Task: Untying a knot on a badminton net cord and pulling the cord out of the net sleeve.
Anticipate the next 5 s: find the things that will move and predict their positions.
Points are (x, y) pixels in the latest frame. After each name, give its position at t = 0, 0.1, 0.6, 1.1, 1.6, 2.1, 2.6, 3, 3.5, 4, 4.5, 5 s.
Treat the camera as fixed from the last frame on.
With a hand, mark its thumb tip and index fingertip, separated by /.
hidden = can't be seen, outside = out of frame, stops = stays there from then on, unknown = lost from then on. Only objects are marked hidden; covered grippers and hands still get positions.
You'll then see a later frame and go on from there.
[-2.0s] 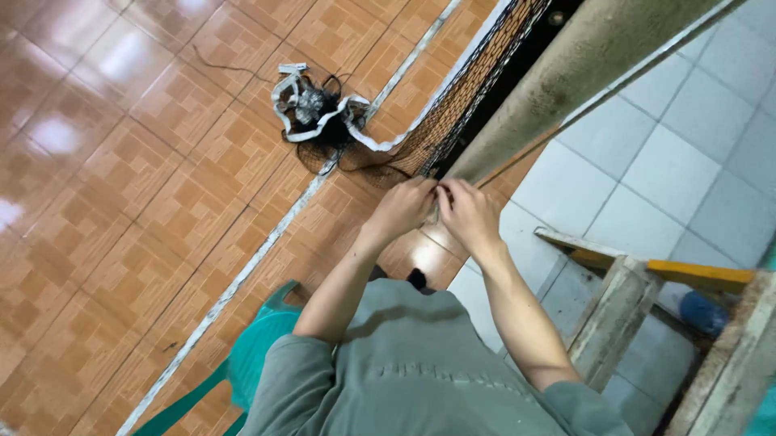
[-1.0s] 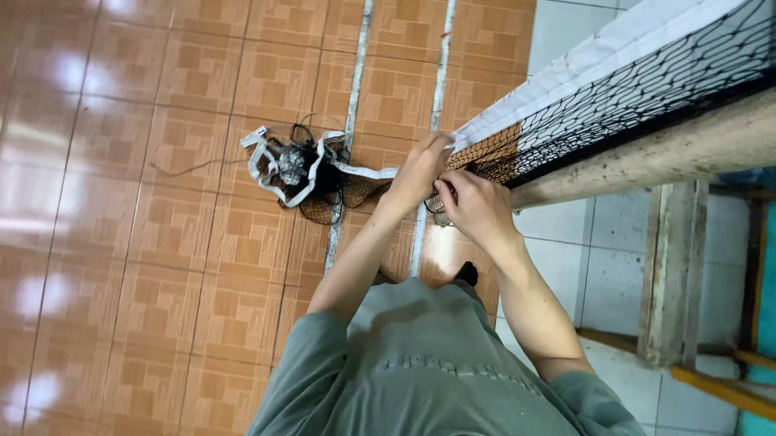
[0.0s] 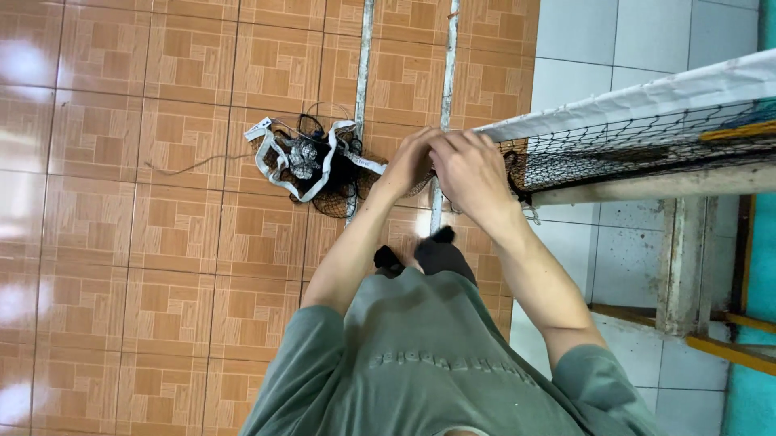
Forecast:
black badminton net with white tape: (533, 151) (530, 147) (481, 143) (444, 128) (394, 123) (372, 124) (290, 131) (245, 132) (261, 132) (263, 128) (203, 126) (161, 114)
left hand: (439, 162)/(455, 143) (435, 148)/(446, 141) (380, 139)/(384, 129) (322, 101)/(316, 118) (263, 79)/(286, 96) (216, 84)/(240, 111) (137, 75)/(179, 82) (100, 80)/(148, 89) (138, 93)/(178, 115) (109, 84)/(142, 104) (15, 74)/(75, 83) (29, 62)/(80, 93)
right hand: (437, 151)/(429, 145) (438, 145)/(429, 139) (390, 133)/(399, 129) (351, 123)/(368, 116) (290, 112)/(301, 109) (272, 102)/(282, 98) (201, 116)/(215, 110) (148, 106)/(166, 107) (130, 107)/(147, 109) (134, 109)/(151, 105) (112, 126)/(129, 125) (29, 84)/(53, 91)

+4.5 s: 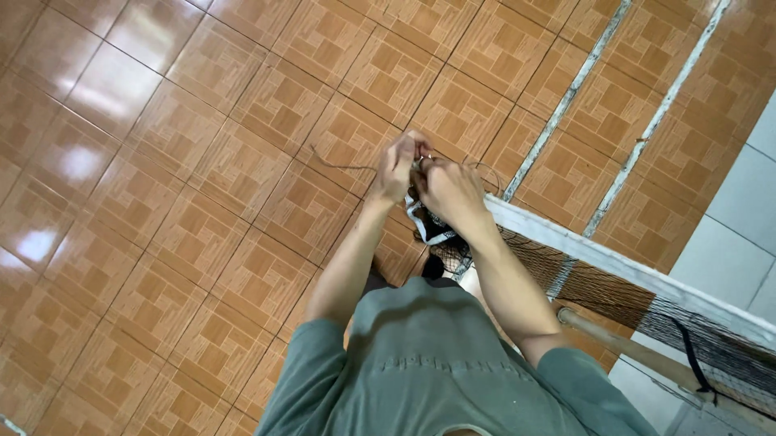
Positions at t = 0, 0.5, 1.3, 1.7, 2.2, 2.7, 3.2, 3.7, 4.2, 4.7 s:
black badminton net with white tape: (521, 240) (519, 232) (448, 207) (455, 197) (455, 189) (384, 156) (347, 143) (366, 145) (309, 129) (254, 98)
left hand: (412, 140)/(432, 154) (409, 123)/(415, 151) (338, 94)/(356, 120) (349, 94)/(378, 127) (328, 76)/(343, 107) (278, 50)/(304, 73) (254, 31)/(292, 69) (266, 47)/(298, 80) (204, 9)/(228, 41) outside/(209, 21)
right hand: (422, 187)/(429, 187) (428, 159)/(432, 166) (357, 140)/(367, 144) (357, 119)/(360, 126) (353, 120)/(363, 124) (306, 97)/(321, 102) (255, 59)/(269, 69) (258, 58)/(271, 71) (226, 58)/(244, 63) (194, 32)/(206, 39)

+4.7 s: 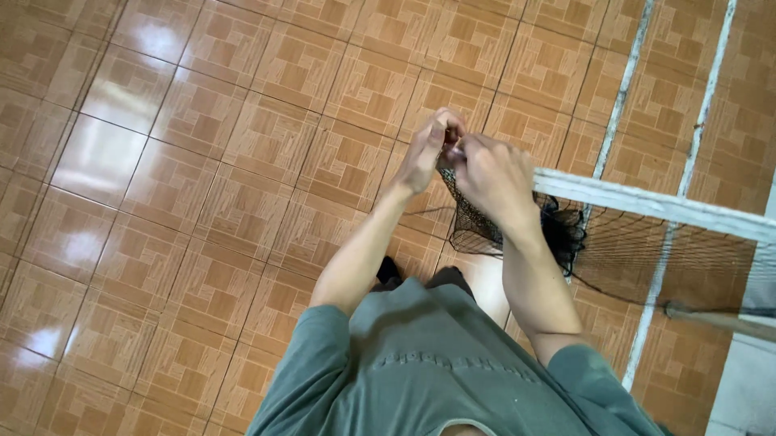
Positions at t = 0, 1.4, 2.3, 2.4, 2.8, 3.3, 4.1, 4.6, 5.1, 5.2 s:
black badminton net with white tape: (570, 218) (488, 200) (470, 180) (472, 178) (452, 178) (388, 159) (378, 158) (337, 138) (248, 124) (245, 125)
left hand: (440, 126)/(466, 143) (373, 116)/(373, 143) (343, 100)/(361, 128) (332, 100)/(353, 129) (289, 82)/(317, 104) (265, 105)/(289, 86) (278, 103)/(279, 104) (228, 73)/(234, 81) (141, 34)/(170, 51) (143, 34)/(185, 68)
right hand: (460, 158)/(463, 160) (367, 141)/(377, 146) (337, 111)/(353, 120) (344, 120)/(358, 127) (324, 122)/(336, 122) (267, 99)/(279, 110) (255, 95)/(273, 104) (225, 84)/(243, 88) (175, 78)/(196, 88) (165, 72)/(185, 84)

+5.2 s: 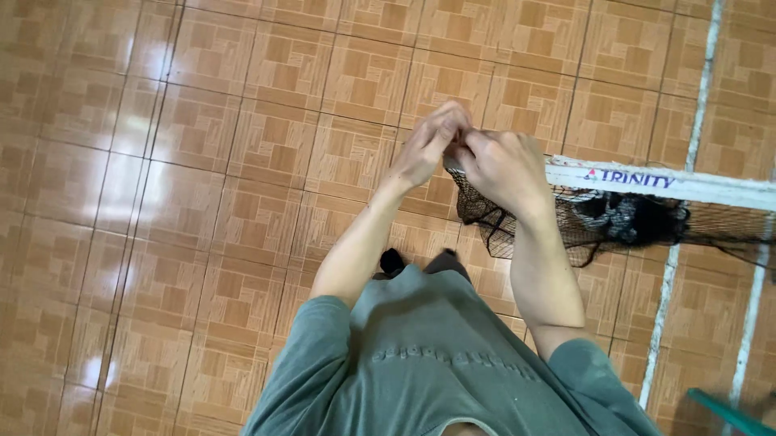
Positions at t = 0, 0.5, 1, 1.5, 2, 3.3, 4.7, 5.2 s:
black badminton net with white tape: (600, 206) (618, 205) (576, 200) (482, 194) (516, 201) (369, 174) (278, 149) (323, 164)
left hand: (451, 118)/(467, 141) (438, 128)/(455, 157) (391, 115)/(404, 142) (346, 124)/(374, 116) (358, 116)/(407, 128) (212, 97)/(253, 100) (96, 48)/(180, 75) (227, 79)/(278, 85)
right hand: (460, 152)/(470, 159) (462, 147)/(471, 154) (429, 150)/(439, 154) (365, 145)/(370, 147) (354, 134)/(366, 139) (259, 125)/(276, 127) (171, 111)/(196, 109) (157, 84)/(177, 99)

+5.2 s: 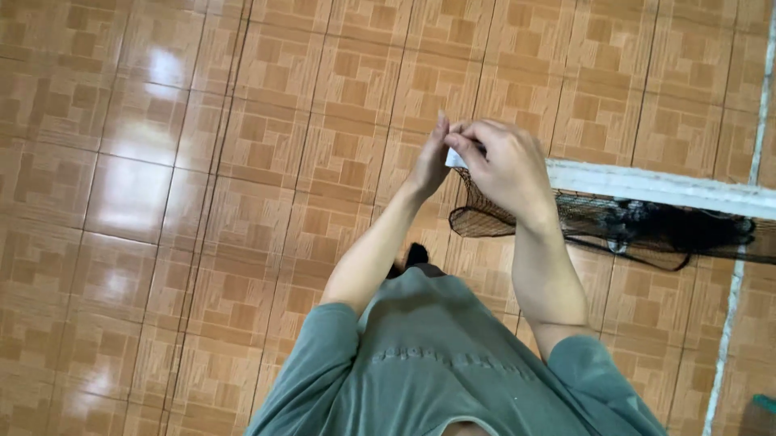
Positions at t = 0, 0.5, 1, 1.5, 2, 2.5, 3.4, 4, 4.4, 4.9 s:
black badminton net with white tape: (606, 212) (607, 206) (562, 195) (476, 183) (498, 179) (509, 175) (371, 164) (389, 166) (377, 165) (271, 163)
left hand: (448, 118)/(479, 120) (418, 124)/(450, 153) (382, 101)/(410, 128) (332, 91)/(368, 80) (344, 97)/(388, 99) (347, 107)/(373, 128) (200, 72)/(261, 85) (250, 96)/(290, 122) (204, 83)/(237, 116) (99, 81)/(148, 90)
right hand: (458, 135)/(456, 147) (459, 140)/(464, 155) (441, 133)/(457, 140) (345, 134)/(369, 140) (375, 120)/(381, 125) (360, 115)/(369, 119) (247, 96)/(262, 107) (236, 94)/(264, 103) (243, 118)/(263, 117) (164, 122)/(188, 121)

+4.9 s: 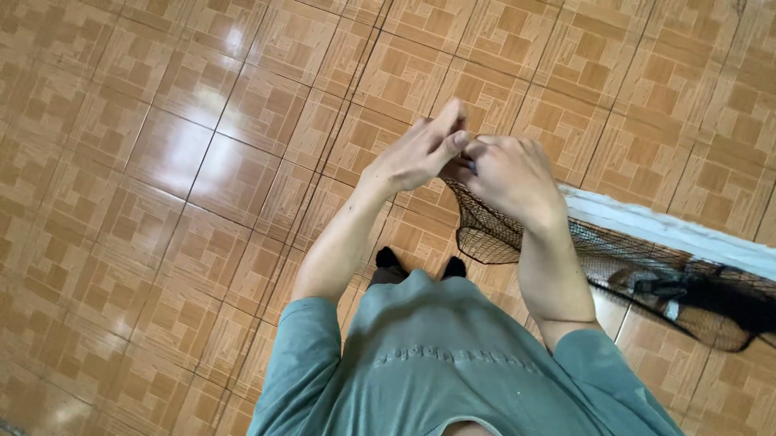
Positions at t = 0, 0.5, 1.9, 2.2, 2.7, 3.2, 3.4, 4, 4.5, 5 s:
black badminton net with white tape: (612, 248) (588, 236) (510, 185) (512, 183) (442, 164) (470, 183) (473, 181) (367, 137) (337, 134) (347, 124)
left hand: (464, 136)/(463, 139) (448, 111)/(493, 134) (350, 38)/(400, 75) (375, 67)/(406, 110) (292, 42)/(333, 71) (327, 62)/(381, 85) (326, 77)/(367, 109) (211, 5)/(253, 38) (230, 30)/(239, 39) (222, 23)/(276, 57)
right hand: (456, 169)/(465, 167) (455, 145)/(461, 142) (381, 100)/(388, 108) (376, 94)/(381, 103) (318, 98)/(336, 107) (318, 90)/(326, 98) (325, 94)/(333, 102) (269, 65)/(290, 74) (261, 66)/(278, 78) (227, 36)/(242, 44)

